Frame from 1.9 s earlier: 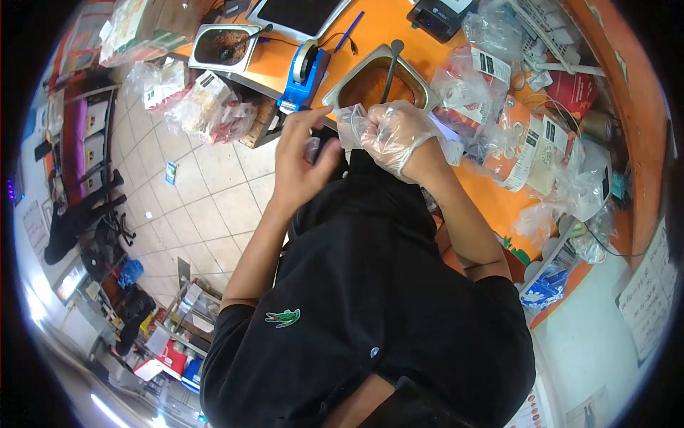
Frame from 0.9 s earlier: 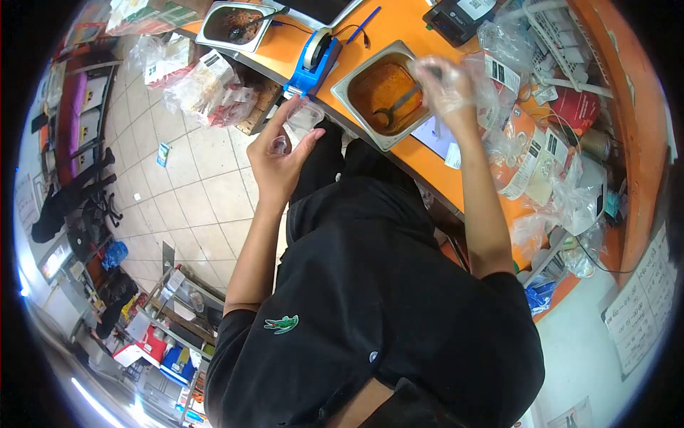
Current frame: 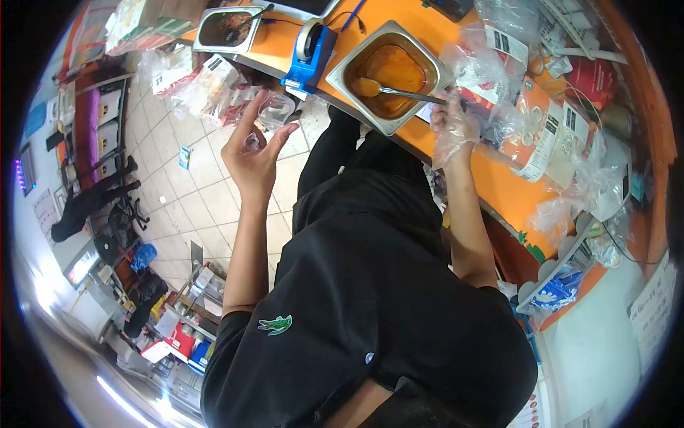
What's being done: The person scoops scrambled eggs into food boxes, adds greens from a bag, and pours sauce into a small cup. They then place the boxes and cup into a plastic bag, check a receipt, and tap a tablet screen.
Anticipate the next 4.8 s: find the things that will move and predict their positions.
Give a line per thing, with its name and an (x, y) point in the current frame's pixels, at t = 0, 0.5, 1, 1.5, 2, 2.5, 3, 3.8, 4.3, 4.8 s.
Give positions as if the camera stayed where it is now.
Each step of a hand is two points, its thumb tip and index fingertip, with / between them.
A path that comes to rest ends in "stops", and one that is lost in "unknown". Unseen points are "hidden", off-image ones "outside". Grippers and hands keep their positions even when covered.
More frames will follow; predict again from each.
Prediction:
black ladle: (404, 94) (422, 93) (455, 85) (467, 92) (474, 110) (471, 118) (451, 85) (435, 85) (443, 109) (461, 90)
small clear zip bag: (277, 111) (305, 107) (356, 78) (377, 73) (382, 68) (382, 71) (325, 66) (318, 71) (365, 73) (376, 73)
small clear zip bag: (252, 140) (276, 133) (329, 94) (344, 85) (344, 83) (345, 86) (295, 89) (290, 96) (330, 89) (342, 82)
left hand: (296, 127)/(264, 96) (320, 122)/(293, 91) (373, 95)/(354, 61) (394, 91)/(371, 52) (394, 88)/(374, 49) (394, 92)/(375, 52) (342, 78)/(319, 52) (333, 86)/(310, 58) (378, 88)/(354, 53) (385, 85)/(367, 50)
right hand: (453, 92)/(440, 93) (490, 106)/(474, 100) (532, 123)/(511, 109) (553, 154)/(531, 123) (564, 192)/(530, 153) (564, 222)/(531, 172) (520, 126)/(499, 110) (502, 109)/(483, 101) (528, 177)/(493, 146) (556, 166)/(530, 136)

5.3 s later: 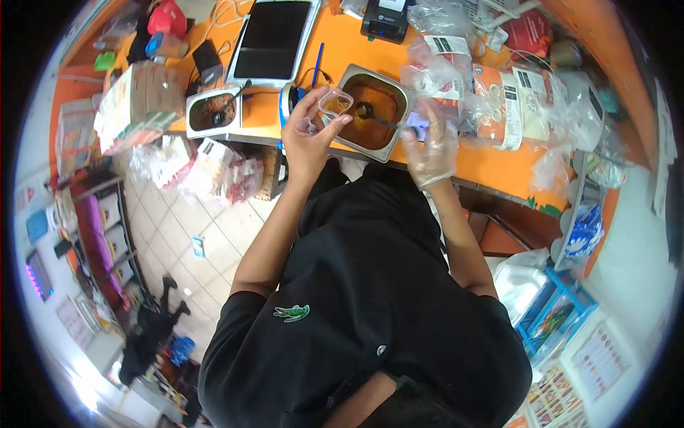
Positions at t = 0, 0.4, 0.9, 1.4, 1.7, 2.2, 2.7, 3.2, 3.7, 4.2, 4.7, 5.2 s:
black ladle: (387, 123) (381, 127) (374, 132) stops
small clear zip bag: (336, 104) (369, 133) (388, 232) (432, 330) (434, 374) (423, 400) (416, 401) (414, 406) hidden hidden hidden hidden
small clear zip bag: (306, 125) (337, 142) (376, 198) (429, 312) (438, 365) (431, 397) (423, 400) (436, 388) (437, 376) (441, 329) (395, 248) (409, 196)
left hand: (345, 118)/(327, 89) (372, 157)/(370, 106) (398, 224)/(399, 213) (433, 327)/(440, 323) (438, 369)/(441, 366) (427, 398)/(429, 396) (418, 400)/(421, 401) (432, 390)/(443, 386) (441, 377)/(449, 370) (428, 324)/(431, 320) (383, 250)/(385, 244) (396, 209)/(398, 204)
right hand: (412, 121)/(423, 110) (358, 140)/(377, 127) (393, 248)/(404, 242) (432, 336)/(433, 333) (434, 379)/(435, 378) (421, 402)/(421, 402) (414, 400)/(415, 402) (414, 405)/(418, 406) (438, 380)/(437, 373) (448, 335)/(452, 333) (394, 246)/(394, 246) (404, 204)/(407, 203)

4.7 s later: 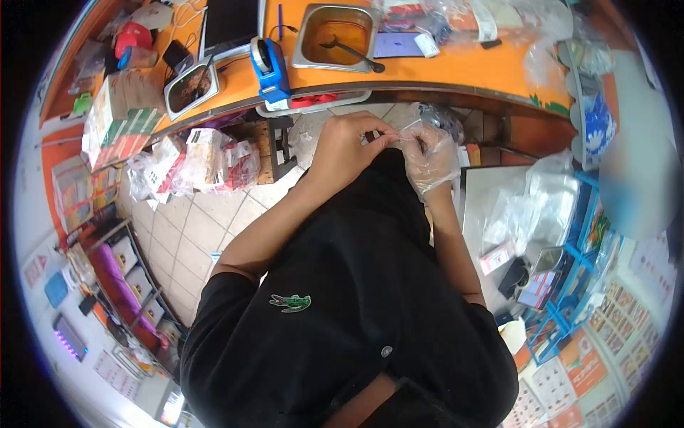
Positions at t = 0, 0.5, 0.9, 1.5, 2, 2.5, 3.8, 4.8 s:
small clear zip bag: (404, 136) (399, 78) (404, 60) (357, 68) (318, 79) (333, 92) (339, 99) (280, 103)
left hand: (391, 139)/(391, 132) (390, 92)/(389, 84) (389, 71)/(381, 59) (347, 72)/(341, 69) (298, 78)/(291, 78) (327, 92)/(316, 77) (326, 103)/(322, 89) (287, 121)/(257, 90)
right hand: (402, 134)/(404, 138) (397, 89)/(401, 92) (409, 72)/(413, 74) (372, 69)/(379, 82) (347, 83)/(355, 90) (348, 92)/(360, 88) (348, 99)/(360, 95) (286, 105)/(305, 113)

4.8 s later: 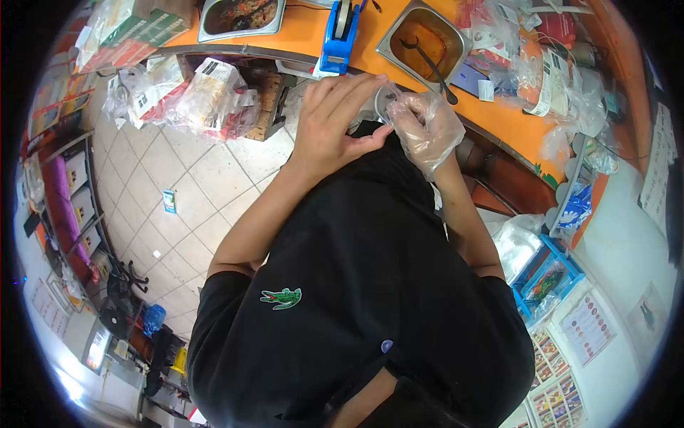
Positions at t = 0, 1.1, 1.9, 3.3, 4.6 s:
black ladle: (431, 65) (447, 49) (435, 63) (516, 52) (551, 76)
small clear zip bag: (387, 103) (378, 51) (368, 50) (447, 34) (467, 34)
left hand: (383, 123)/(380, 79) (383, 57)/(366, 32) (377, 62)/(354, 33) (449, 50)/(442, 22) (472, 53)/(460, 10)
right hand: (394, 109)/(401, 123) (481, 65)/(478, 63) (475, 58)/(460, 61) (573, 90)/(556, 78) (607, 135)/(587, 111)

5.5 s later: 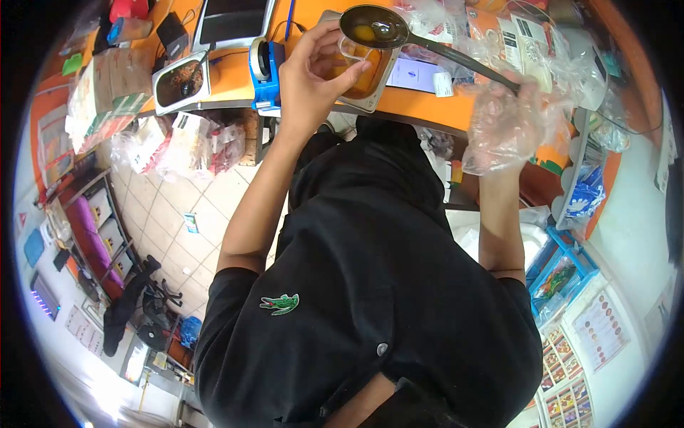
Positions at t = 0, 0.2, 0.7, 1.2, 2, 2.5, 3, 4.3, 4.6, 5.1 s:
small clear zip bag: (356, 50) (329, 48) (336, 126) (416, 302) (408, 372) (403, 379) (386, 371) (400, 370) hidden hidden
left hand: (365, 67)/(342, 27) (340, 67)/(316, 29) (341, 150)/(333, 99) (415, 294)/(422, 288) (409, 370)/(412, 371) (403, 377)/(406, 380) (383, 366)/(386, 365) (348, 316)/(347, 307) (368, 344)/(373, 341) (403, 385)/(410, 385)
right hand: (536, 89)/(510, 74) (504, 90)/(481, 79) (358, 154)/(378, 144) (416, 310)/(418, 311) (406, 373)/(406, 375) (401, 377)/(401, 380) (386, 373)/(388, 374) (400, 371)/(401, 369) (400, 379)/(402, 377) (402, 387)/(406, 384)

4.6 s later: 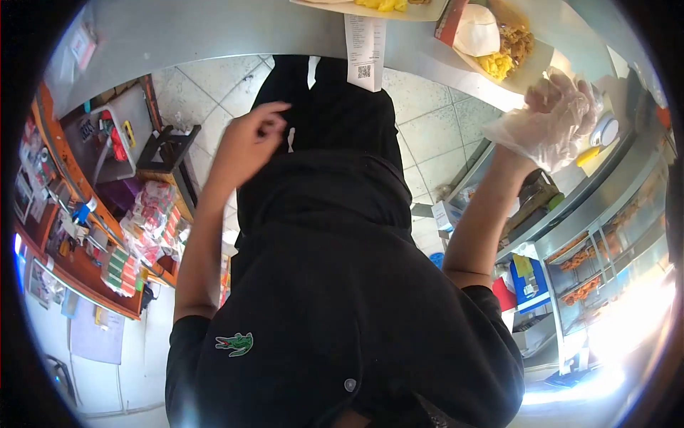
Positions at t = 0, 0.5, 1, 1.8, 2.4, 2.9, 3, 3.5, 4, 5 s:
paper food box with rice and eggs: (372, 6) (372, 6) (372, 6) outside outside outside outside outside outside outside
white paper receipt: (366, 52) (366, 52) (366, 52) (352, 48) (196, 48) (215, 40) (212, 40) (207, 39) stops
left hand: (279, 133)/(288, 110) (560, 110)/(594, 55) unknown
right hand: (577, 100)/(579, 85) (567, 135)/(589, 85) (647, 165)/(661, 173) (364, 72)/(368, 31) (193, 53)/(192, 22) (233, 29)/(235, 19) (230, 23)/(231, 16) (222, 29)/(221, 23) outside unknown

